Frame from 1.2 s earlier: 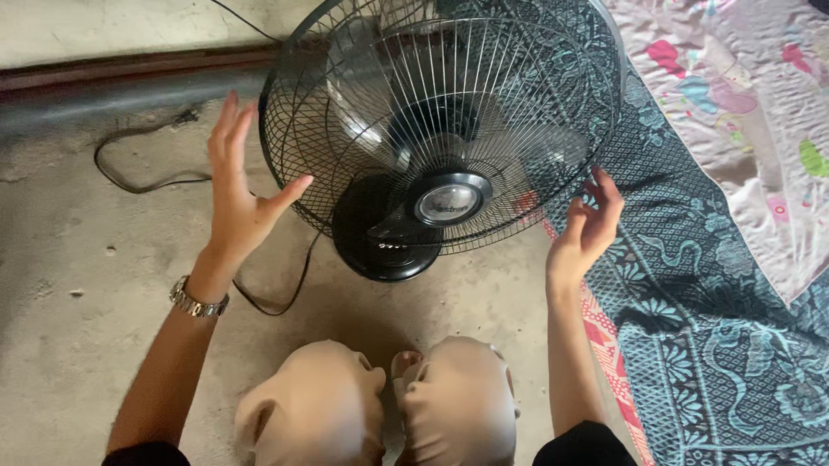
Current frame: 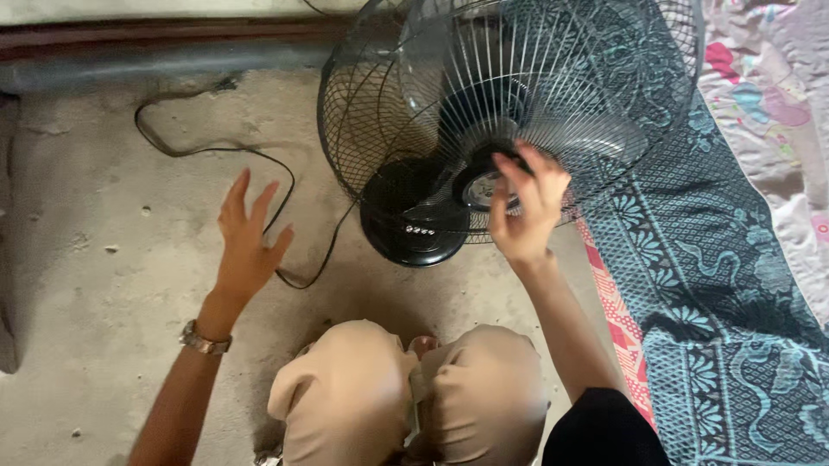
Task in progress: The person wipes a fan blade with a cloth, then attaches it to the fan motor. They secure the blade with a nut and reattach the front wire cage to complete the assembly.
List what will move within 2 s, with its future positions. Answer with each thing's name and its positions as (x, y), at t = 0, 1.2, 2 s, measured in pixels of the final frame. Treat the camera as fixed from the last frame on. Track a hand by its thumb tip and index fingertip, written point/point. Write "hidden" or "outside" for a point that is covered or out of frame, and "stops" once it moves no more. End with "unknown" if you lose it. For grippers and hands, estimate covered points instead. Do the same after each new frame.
left hand: (293, 229)/(277, 182) (451, 239)/(430, 135) (450, 236)/(431, 140)
right hand: (507, 185)/(502, 160) (560, 243)/(659, 185) (573, 238)/(654, 182)

